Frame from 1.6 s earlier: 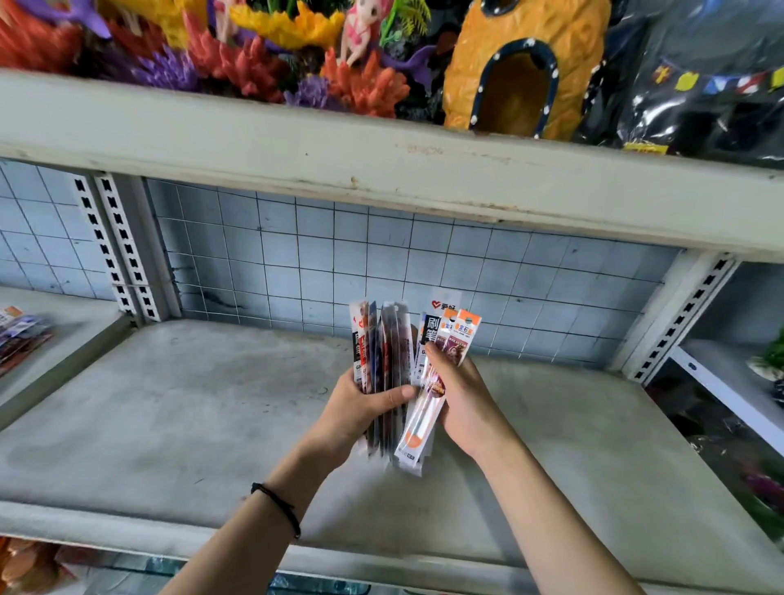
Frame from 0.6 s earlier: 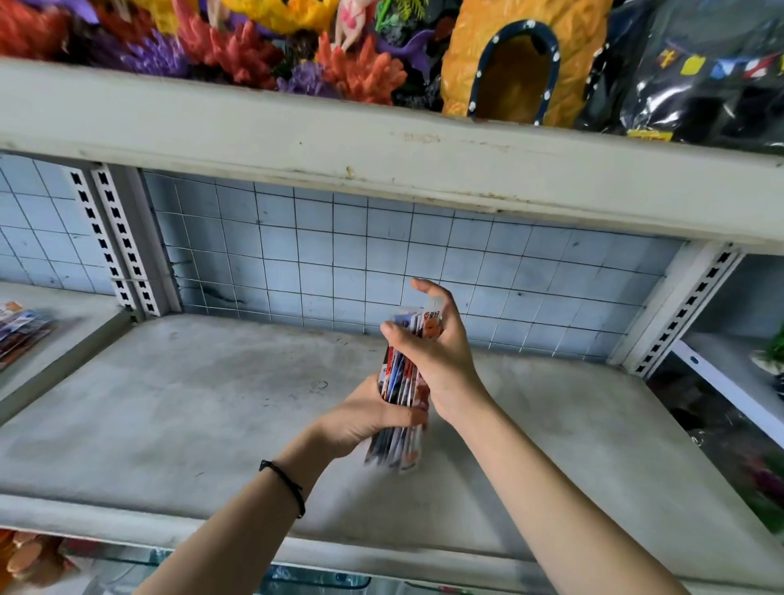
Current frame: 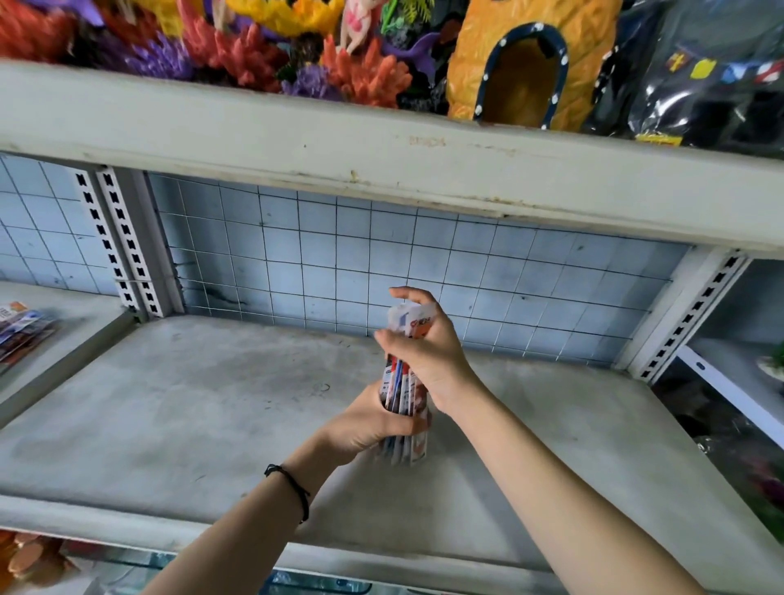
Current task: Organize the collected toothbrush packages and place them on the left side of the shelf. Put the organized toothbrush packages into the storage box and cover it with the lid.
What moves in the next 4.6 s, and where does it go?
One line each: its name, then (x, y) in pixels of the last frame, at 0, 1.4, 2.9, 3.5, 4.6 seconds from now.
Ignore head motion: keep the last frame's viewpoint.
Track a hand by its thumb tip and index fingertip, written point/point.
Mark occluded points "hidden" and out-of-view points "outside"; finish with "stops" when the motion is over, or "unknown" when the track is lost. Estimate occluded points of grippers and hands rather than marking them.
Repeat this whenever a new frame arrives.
bundle of toothbrush packages: (405, 383) outside outside outside outside
small stack of purple and orange toothbrush packages: (22, 334) (22, 334) outside outside hidden
left hand: (428, 432)/(429, 408) outside outside outside outside
right hand: (375, 337)/(389, 296) outside/(20, 306) outside/(12, 298) outside outside

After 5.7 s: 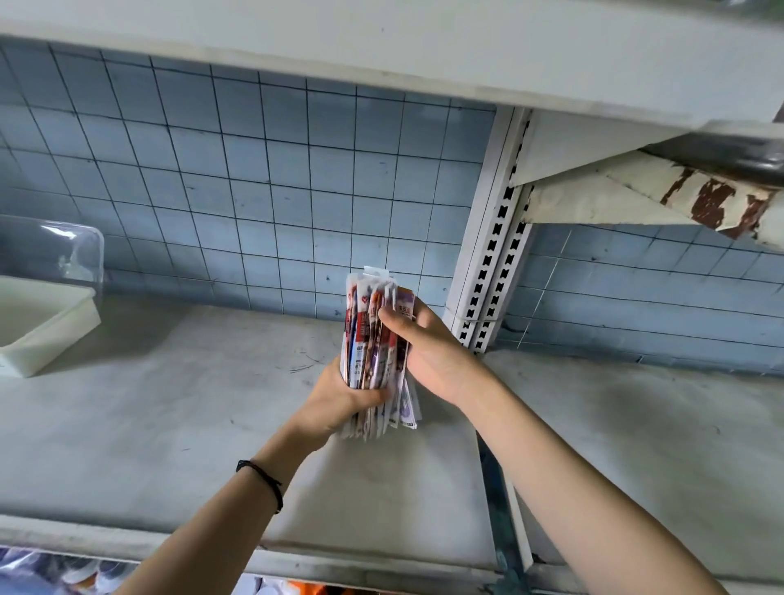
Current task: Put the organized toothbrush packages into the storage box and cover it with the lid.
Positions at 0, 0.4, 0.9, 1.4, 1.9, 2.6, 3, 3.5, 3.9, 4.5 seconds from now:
bundle of toothbrush packages: (376, 356) (345, 343) (314, 355) (393, 351) (419, 342) (354, 343) (248, 324) (205, 318) (139, 321) outside
left hand: (390, 399)/(387, 365) (359, 385)/(365, 357) (337, 387)/(345, 363) (414, 398)/(402, 351) (391, 330)/(425, 344) (371, 388)/(351, 334) (258, 369)/(249, 320) (203, 353)/(216, 298) (121, 354)/(166, 297) outside
right hand: (378, 318)/(369, 300) (364, 300)/(366, 282) (353, 336)/(332, 355) (361, 337)/(381, 308) (403, 325)/(414, 306) (321, 329)/(358, 277) (208, 290)/(248, 259) (173, 270)/(222, 237) (129, 240)/(182, 209) outside

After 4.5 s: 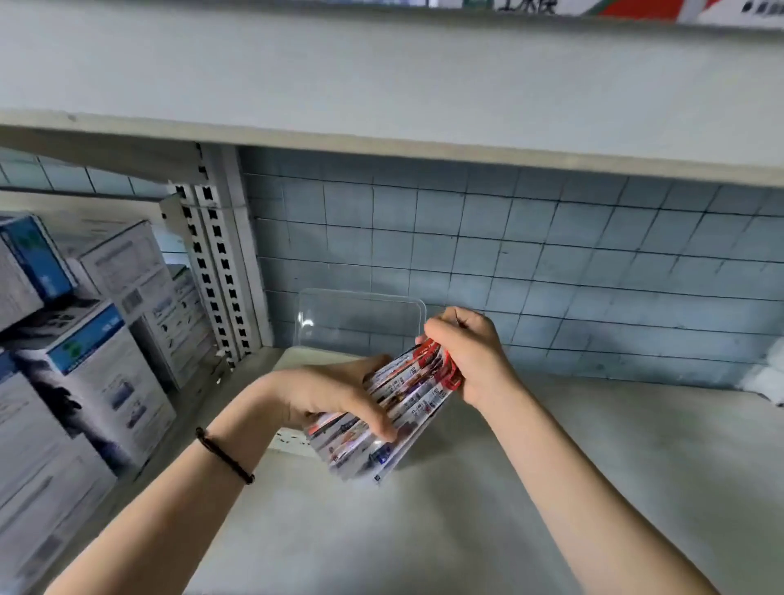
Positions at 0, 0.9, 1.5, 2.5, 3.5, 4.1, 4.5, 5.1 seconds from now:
bundle of toothbrush packages: (385, 409) (327, 387) (318, 393) (340, 406) (333, 401) stops
clear plastic lid: (360, 324) (360, 324) (360, 324) (360, 324) (360, 324) (347, 392) (351, 392) (355, 396)
left hand: (389, 442)/(412, 394) (322, 384)/(318, 351) (310, 418)/(319, 358) (327, 406)/(324, 368) (272, 326)/(271, 319) (249, 337)/(281, 342) (283, 351)/(287, 344) (293, 347)/(293, 346)
right hand: (419, 330)/(443, 335) (393, 335)/(404, 353) (381, 346)/(386, 360) (386, 386)/(381, 373) (406, 349)/(423, 340) (431, 339)/(406, 336) (401, 356)/(403, 340) (403, 347)/(397, 365)

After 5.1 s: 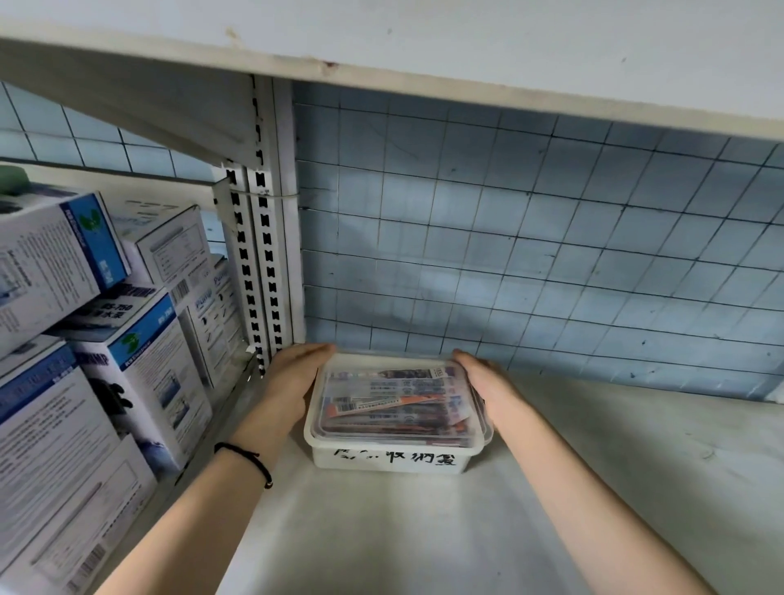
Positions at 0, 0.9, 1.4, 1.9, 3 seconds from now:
left hand: (338, 346)/(336, 345) (337, 348)/(335, 355) (336, 348)/(333, 362) (345, 376)/(331, 348) (393, 420)/(355, 359)
right hand: (451, 350)/(442, 368) (445, 356)/(443, 373) (447, 361)/(443, 374) (457, 377)/(453, 354) (398, 418)/(417, 368)

